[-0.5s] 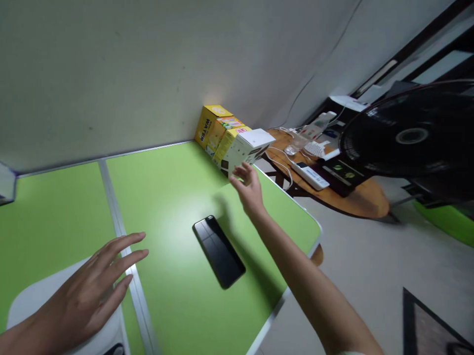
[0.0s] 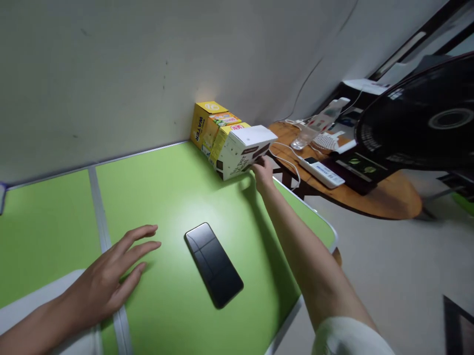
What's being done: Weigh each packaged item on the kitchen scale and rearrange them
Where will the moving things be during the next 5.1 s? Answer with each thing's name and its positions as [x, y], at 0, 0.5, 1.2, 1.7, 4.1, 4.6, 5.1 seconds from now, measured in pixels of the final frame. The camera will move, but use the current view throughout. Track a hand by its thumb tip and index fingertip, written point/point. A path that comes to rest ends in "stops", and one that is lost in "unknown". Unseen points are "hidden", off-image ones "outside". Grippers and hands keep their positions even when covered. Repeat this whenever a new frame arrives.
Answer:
white Super Meal box: [245, 151] [237, 170] outside outside outside outside hidden
left hand: [138, 263]/[160, 247] [134, 264]/[156, 247] outside outside outside outside [126, 270]/[149, 244]
right hand: [252, 169]/[254, 159] [236, 192]/[245, 176] outside/[63, 298] [75, 351]/[85, 274] unknown

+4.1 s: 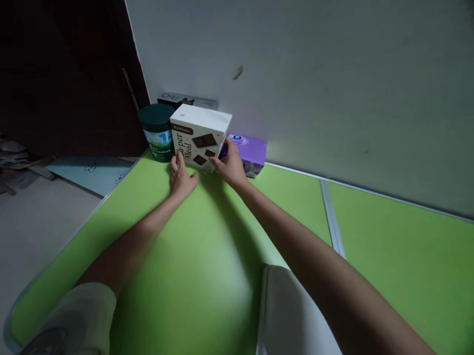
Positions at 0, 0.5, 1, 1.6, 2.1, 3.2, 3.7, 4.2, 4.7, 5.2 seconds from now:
yellow puff snack box: outside outside outside outside outside outside outside [242, 192] [191, 153] [190, 152]
left hand: [194, 175]/[179, 151] [195, 181]/[190, 158] outside outside outside [296, 352]/[307, 278] outside/[327, 296] [208, 208]/[205, 181] [184, 173]/[172, 157] [182, 169]/[175, 155]

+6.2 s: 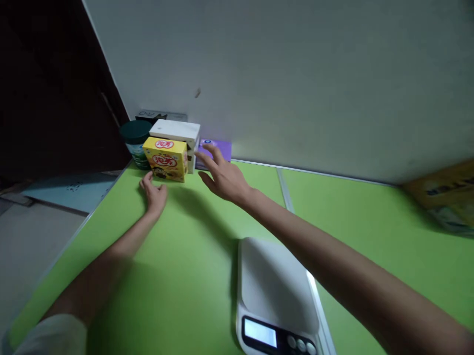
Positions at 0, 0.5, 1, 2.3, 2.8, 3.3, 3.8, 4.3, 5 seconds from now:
orange soap pack: outside outside outside [311, 271] [305, 279] [312, 283] [311, 243] [228, 133] [216, 135]
left hand: [163, 187]/[154, 172] [315, 244]/[318, 245] outside [292, 307]/[292, 243] [267, 296]/[257, 217] [274, 300]/[272, 235] [268, 248]/[265, 207] [215, 210]/[222, 195] [214, 209]/[220, 194]
right hand: [201, 172]/[193, 156] [382, 252]/[363, 246] outside [345, 322]/[320, 252] [361, 334]/[338, 249] [362, 333]/[337, 255] [324, 267]/[313, 223] [233, 146]/[234, 121] [223, 143]/[220, 125]

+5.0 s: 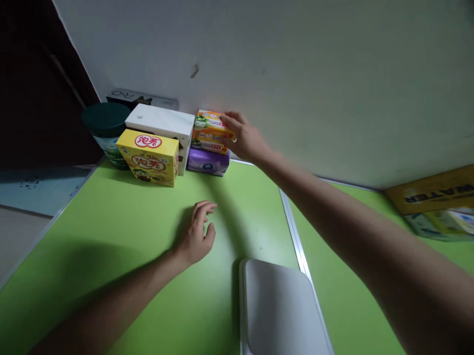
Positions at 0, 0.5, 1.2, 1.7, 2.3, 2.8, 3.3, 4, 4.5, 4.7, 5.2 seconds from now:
yellow and white soap box: [455, 221] [455, 221] outside outside [350, 321] [315, 328] [313, 326] [260, 238] [229, 112] [217, 112] [213, 111]
left hand: [209, 225]/[218, 207] [210, 220]/[214, 208] [406, 280]/[415, 282] [419, 295]/[424, 296] outside/[349, 287] [295, 353]/[321, 299] [294, 354]/[310, 295] [233, 252]/[247, 218] [209, 232]/[224, 219] stops
right hand: [219, 141]/[217, 118] [291, 234]/[277, 232] [458, 236]/outside [469, 226]/outside outside/[436, 328] outside/[345, 310] outside/[347, 335] [280, 265]/[273, 244] [239, 128]/[238, 114] [230, 120]/[223, 113] [223, 115]/[216, 109]

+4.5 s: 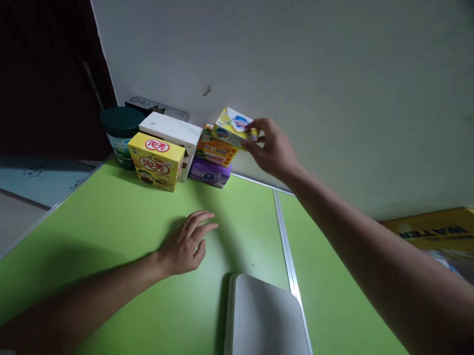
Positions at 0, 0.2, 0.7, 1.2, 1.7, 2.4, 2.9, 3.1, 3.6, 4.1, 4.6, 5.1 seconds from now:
yellow and white soap box: [235, 128] [223, 126] stops
blue and white soap box: [444, 262] [444, 262] [444, 262] [444, 262] [444, 262] [438, 276] [442, 285] [393, 329] [288, 347] [290, 351] [298, 200] [230, 106]
left hand: [202, 238]/[219, 226] [202, 237]/[217, 225] [201, 238]/[217, 226] [208, 235]/[216, 234] [386, 343]/[404, 351] [384, 340]/[394, 341] outside outside outside/[278, 313] outside/[285, 313] [227, 224]/[231, 198] [226, 232]/[235, 214]
right hand: [242, 143]/[243, 130] [235, 135]/[229, 128] [229, 129]/[224, 124] [311, 322]/[283, 313] outside/[437, 341] [473, 302]/outside [440, 302]/[466, 283] outside/[427, 319] outside/[315, 338] outside/[310, 342] [318, 232]/[314, 207] [236, 119]/[239, 104]

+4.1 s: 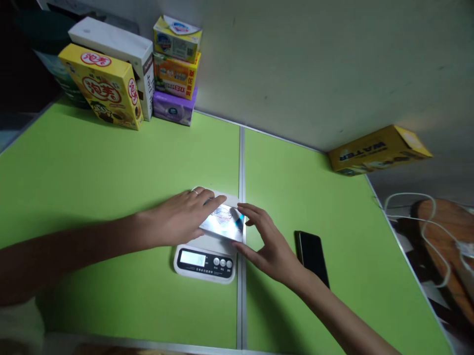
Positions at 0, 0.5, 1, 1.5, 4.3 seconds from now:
blue and white soap box: [224, 221] [234, 104] [179, 8] [180, 18] hidden
left hand: [200, 229]/[224, 201] [174, 137]/[177, 113] [184, 156]/[191, 138] [186, 158]/[194, 139] [300, 209]/[308, 217]
right hand: [234, 242]/[235, 211] [241, 124]/[244, 105] [183, 24]/[186, 3] [188, 28]/[184, 17] [370, 153]/[411, 151]

